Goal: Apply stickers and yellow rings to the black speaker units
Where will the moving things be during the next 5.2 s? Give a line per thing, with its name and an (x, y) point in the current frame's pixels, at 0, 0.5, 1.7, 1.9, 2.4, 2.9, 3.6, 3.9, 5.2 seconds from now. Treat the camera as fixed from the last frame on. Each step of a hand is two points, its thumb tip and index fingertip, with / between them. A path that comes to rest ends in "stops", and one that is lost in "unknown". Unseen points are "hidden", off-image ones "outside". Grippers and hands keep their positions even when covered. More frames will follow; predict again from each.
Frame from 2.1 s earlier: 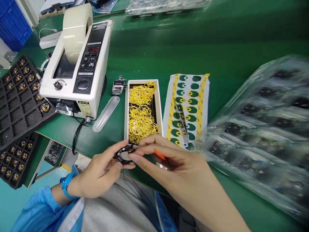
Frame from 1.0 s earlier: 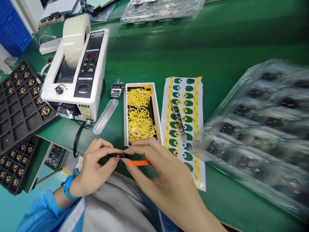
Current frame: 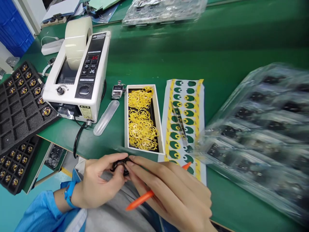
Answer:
black oval speaker unit: (121, 166) (120, 164) (118, 160) (117, 160) (115, 159) (117, 166) (117, 164) (111, 168) (113, 158)
orange plastic pry stick: (157, 189) (148, 185) (144, 177) (143, 178) (143, 182) (147, 186) (144, 185) (171, 206) hidden
left hand: (121, 166)/(131, 156) (119, 164)/(129, 154) (118, 159)/(124, 156) (118, 159)/(122, 160) (119, 158)/(121, 156) (117, 165)/(126, 157) (118, 165)/(121, 159) (127, 167)/(115, 165) (109, 162)/(120, 152)
right hand: (133, 166)/(126, 167) (129, 161)/(122, 165) (126, 160)/(123, 160) (125, 160)/(123, 162) (124, 161)/(122, 161) (126, 168)/(122, 166) (124, 164)/(121, 167) (135, 174)/(128, 171) unknown

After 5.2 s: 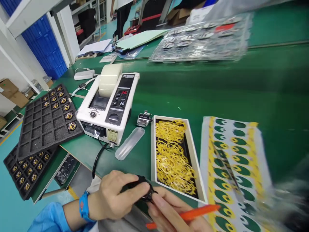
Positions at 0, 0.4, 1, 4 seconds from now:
black oval speaker unit: (140, 189) (151, 193) (168, 200) outside
black oval speaker unit: (46, 104) (46, 104) (46, 104) (57, 123)
piece of clear tape: (96, 133) (95, 136) (161, 205) hidden
left hand: (134, 192)/(150, 184) (91, 131)/(95, 139) (150, 187)/(138, 196) (55, 119)/(58, 113)

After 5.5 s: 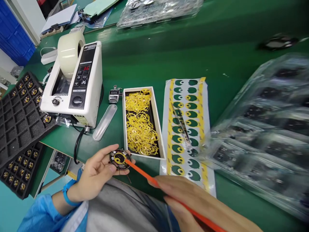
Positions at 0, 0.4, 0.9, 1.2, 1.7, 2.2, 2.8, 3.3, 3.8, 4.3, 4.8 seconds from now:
black oval speaker unit: (120, 159) (121, 160) (118, 165) (115, 170) (121, 166) (119, 158) (106, 153) (110, 152) (121, 165) (119, 165) (125, 168)
orange plastic pry stick: (176, 197) (165, 196) (168, 199) (182, 197) (145, 190) (174, 192) (245, 191) (221, 195) (197, 199) (174, 204) (170, 179)
yellow adhesive backing ring: (120, 159) (121, 160) (118, 164) (114, 168) (120, 165) (131, 177) hidden hidden hidden hidden hidden
small dark oval lens: hidden hidden hidden hidden hidden hidden hidden hidden hidden (133, 184) (127, 169)
left hand: (118, 166)/(120, 146) (122, 168)/(121, 145) (118, 162)/(120, 155) (129, 172)/(120, 165) (122, 171)/(129, 158) (121, 165)/(122, 150) (107, 155)/(107, 146) (111, 153)/(110, 144) (130, 178)/(132, 170) (134, 185)/(135, 185) (125, 177)/(129, 151)
right hand: (158, 187)/(147, 185) (141, 178)/(131, 172) (158, 198)/(140, 188) (227, 220)/(172, 206) (130, 167)/(124, 167) (141, 174)/(147, 190) (229, 175)/(212, 170) unknown

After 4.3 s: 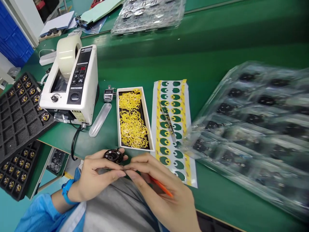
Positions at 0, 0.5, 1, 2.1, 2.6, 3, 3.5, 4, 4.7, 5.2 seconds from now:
black oval speaker unit: (114, 157) (119, 159) (118, 160) (106, 150) (113, 157) (114, 159) (113, 160) (111, 161) (121, 157) (130, 155)
orange plastic pry stick: (160, 186) (158, 165) (151, 166) (135, 173) (134, 173) (136, 175) (170, 180) (140, 171) (139, 166) (151, 162)
small dark oval lens: (127, 173) (121, 160) (118, 160) hidden hidden hidden hidden hidden hidden hidden
left hand: (127, 173)/(128, 174) (119, 167)/(123, 145) (119, 167)/(121, 148) (110, 150)/(110, 153) (118, 156)/(119, 147) (116, 160)/(121, 150) (125, 156)/(113, 156) (124, 165)/(113, 161) (113, 161)/(125, 148) (59, 119)/(69, 128)
right hand: (129, 168)/(123, 171) (124, 157)/(126, 166) (124, 156)/(123, 164) (118, 155)/(118, 157) (118, 154)/(115, 154) (120, 158)/(117, 157) (135, 153)/(131, 154) (122, 158)/(130, 178) (123, 159)/(117, 167) unknown

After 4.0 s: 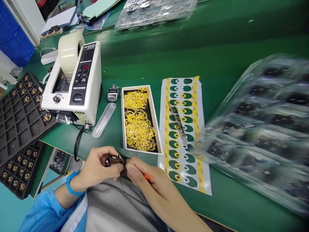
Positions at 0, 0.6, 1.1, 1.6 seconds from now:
black oval speaker unit: (116, 165) (126, 161) (136, 158) (145, 156)
orange plastic pry stick: (147, 177) (147, 171) (160, 167) (171, 162)
piece of clear tape: (64, 119) (64, 119) (64, 125) (96, 141)
left hand: (130, 169)/(118, 165) (117, 164)/(131, 151) (60, 121)/(71, 129) (94, 137)/(93, 149)
right hand: (127, 162)/(137, 184) (129, 163)/(122, 171) unknown

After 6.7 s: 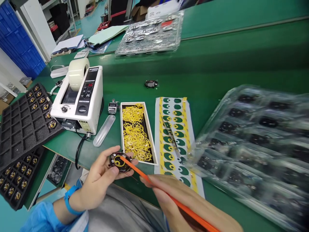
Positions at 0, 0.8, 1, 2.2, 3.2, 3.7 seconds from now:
black oval speaker unit: (120, 162) (116, 164) (115, 165) (109, 157) (106, 153) (127, 155)
orange plastic pry stick: hidden hidden (180, 203) (162, 162) hidden (154, 187)
yellow adhesive backing ring: (120, 162) (115, 162) (114, 165) hidden hidden hidden
left hand: (119, 167)/(121, 148) (128, 164)/(123, 157) (128, 166)/(121, 162) (112, 162)/(112, 147) (114, 156)/(108, 143) (141, 176)/(142, 170)

